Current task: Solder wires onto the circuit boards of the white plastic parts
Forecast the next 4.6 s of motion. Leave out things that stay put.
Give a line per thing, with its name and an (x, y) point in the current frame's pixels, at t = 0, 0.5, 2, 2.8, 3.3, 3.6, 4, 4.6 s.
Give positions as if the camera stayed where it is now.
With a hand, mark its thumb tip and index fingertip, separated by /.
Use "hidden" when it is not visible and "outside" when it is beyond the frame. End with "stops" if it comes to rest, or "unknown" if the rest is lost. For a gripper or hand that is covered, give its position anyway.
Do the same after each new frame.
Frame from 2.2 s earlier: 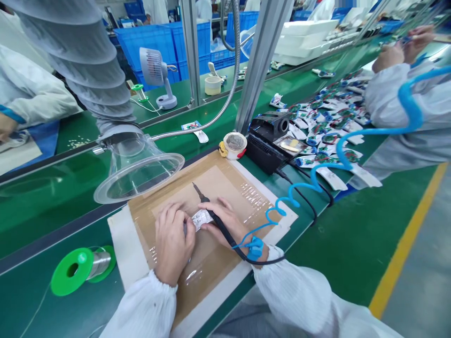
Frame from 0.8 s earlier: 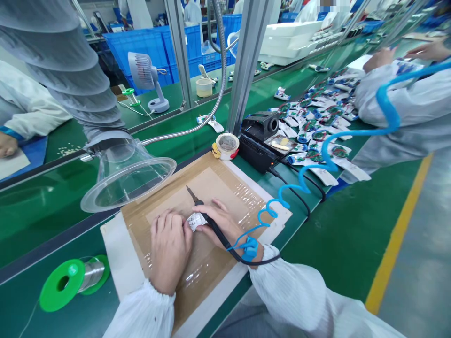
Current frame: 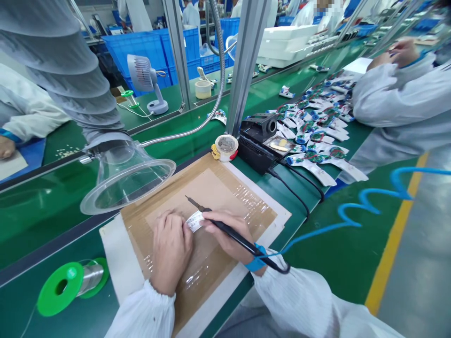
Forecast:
black soldering iron: (224, 227) (238, 231) (204, 222) stops
white plastic part with circuit boards: (192, 223) (194, 222) (191, 226) (177, 240) stops
left hand: (185, 224)/(188, 229) (184, 224)/(187, 227) (185, 224)/(186, 227) (168, 230)/(173, 223) (167, 233)/(171, 225) (168, 234)/(172, 227) stops
right hand: (206, 225)/(200, 216) (219, 224)/(214, 224) (195, 231)/(187, 213) (194, 231)/(188, 217) stops

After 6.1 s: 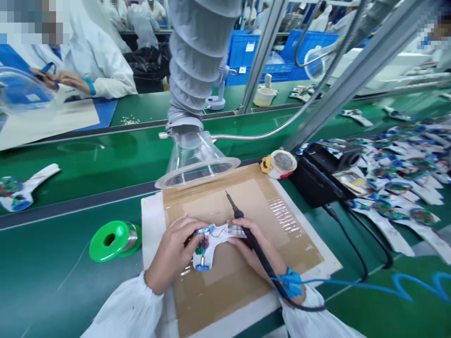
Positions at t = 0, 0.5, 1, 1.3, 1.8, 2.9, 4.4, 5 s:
black soldering iron: (247, 231) (248, 231) (246, 232) (246, 233) (260, 235) (274, 236) (373, 275) (387, 122)
white plastic part with circuit boards: (211, 240) (217, 235) (216, 237) (215, 237) (217, 239) (25, 204) hidden hidden
left hand: (204, 232)/(211, 228) (207, 230)/(211, 223) (207, 232)/(211, 218) (209, 259)/(212, 214) (207, 263)/(210, 214) (33, 233)/outside (286, 185)/(277, 195) unknown
right hand: (231, 236)/(231, 222) (233, 233)/(233, 219) (233, 235)/(231, 220) (232, 237)/(231, 220) (248, 232)/(244, 220) (258, 231)/(257, 218) (362, 267)/(351, 250) (386, 101)/(379, 101)

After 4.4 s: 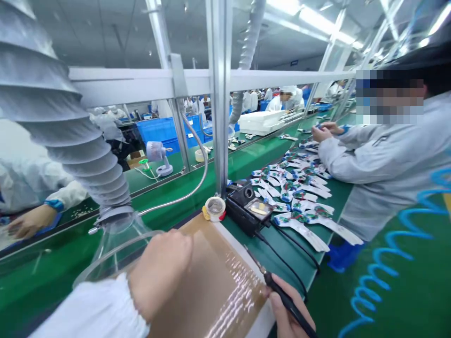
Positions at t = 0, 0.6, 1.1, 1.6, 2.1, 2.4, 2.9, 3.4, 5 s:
black soldering iron: (283, 297) (258, 168) (236, 173) (257, 161) (330, 202) (266, 309) (198, 317) (194, 296) (221, 283)
white plastic part with circuit boards: hidden hidden hidden (244, 158) (278, 195) (223, 296) (150, 325) (157, 320) (155, 311)
right hand: (273, 292)/(268, 278) (249, 158)/(249, 157) (230, 163)/(231, 171) (243, 147)/(252, 154) (294, 207)/(306, 193) (242, 331)/(251, 302) (177, 324)/(180, 305) (181, 301)/(174, 284) (205, 276)/(200, 264)

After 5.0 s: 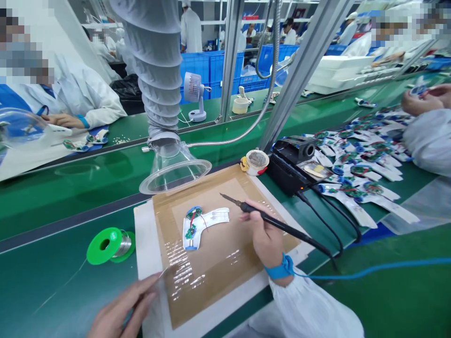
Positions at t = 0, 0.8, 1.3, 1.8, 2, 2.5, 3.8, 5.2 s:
black soldering iron: (268, 219) (260, 227) (259, 228) (257, 228) (257, 228) (258, 231) (254, 227) (231, 215)
thin solder wire: (166, 269) (204, 209) (206, 215) (207, 216) (208, 216) (205, 214) (85, 265) (85, 265)
left hand: (151, 297)/(162, 278) (188, 241)/(196, 221) (186, 239)/(196, 226) (184, 238)/(197, 224) (185, 238)/(197, 224) (187, 238)/(196, 225) (156, 290)/(163, 258) (203, 211)/(203, 215)
right hand: (251, 210)/(244, 200) (243, 216)/(241, 215) (239, 217)/(237, 217) (237, 218)/(235, 218) (236, 219)/(234, 218) (241, 222)/(239, 219) (239, 219)/(237, 210) (213, 210)/(215, 201)

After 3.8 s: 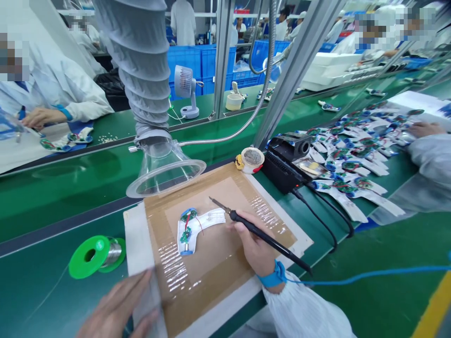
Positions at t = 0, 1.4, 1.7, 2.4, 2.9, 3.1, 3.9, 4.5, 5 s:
black soldering iron: (252, 228) (227, 217) (225, 219) (224, 218) (224, 220) (224, 218) (243, 218) (221, 228) (236, 225)
white plastic part with circuit boards: (195, 226) (195, 233) (194, 234) (192, 235) (192, 240) (193, 239) (194, 228) (193, 239) (197, 238)
left hand: (149, 301)/(155, 265) (198, 213)/(198, 217) (200, 215)/(200, 220) (197, 215)/(194, 219) (200, 218)/(196, 227) (201, 219)/(197, 227) (192, 218)/(191, 223) (191, 223)/(190, 229) (194, 225)/(194, 231)
right hand: (236, 221)/(234, 211) (208, 212)/(211, 202) (207, 214)/(208, 204) (208, 212)/(207, 204) (208, 216)/(207, 206) (207, 215)/(206, 205) (224, 211)/(219, 201) (210, 222)/(202, 211) (219, 217)/(214, 206)

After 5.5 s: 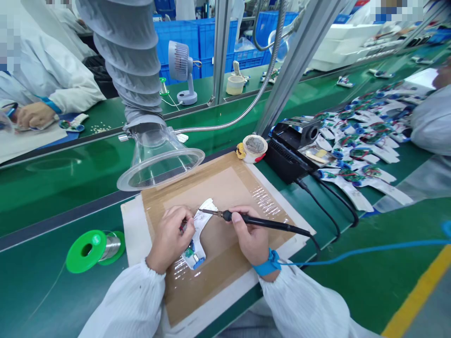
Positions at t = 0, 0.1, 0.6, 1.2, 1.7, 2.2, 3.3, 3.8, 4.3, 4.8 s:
black soldering iron: (252, 221) (252, 222) (250, 223) (253, 223) (251, 221) (217, 217) (218, 217) (219, 217) (219, 216) (253, 239)
right hand: (233, 212)/(229, 212) (232, 213)/(227, 214) (230, 215)/(225, 215) (236, 214)/(231, 214) (235, 212)/(226, 204) (210, 219)/(198, 205) (210, 220)/(200, 205) (210, 219)/(200, 205) (210, 219)/(201, 205) (235, 231)/(230, 226)

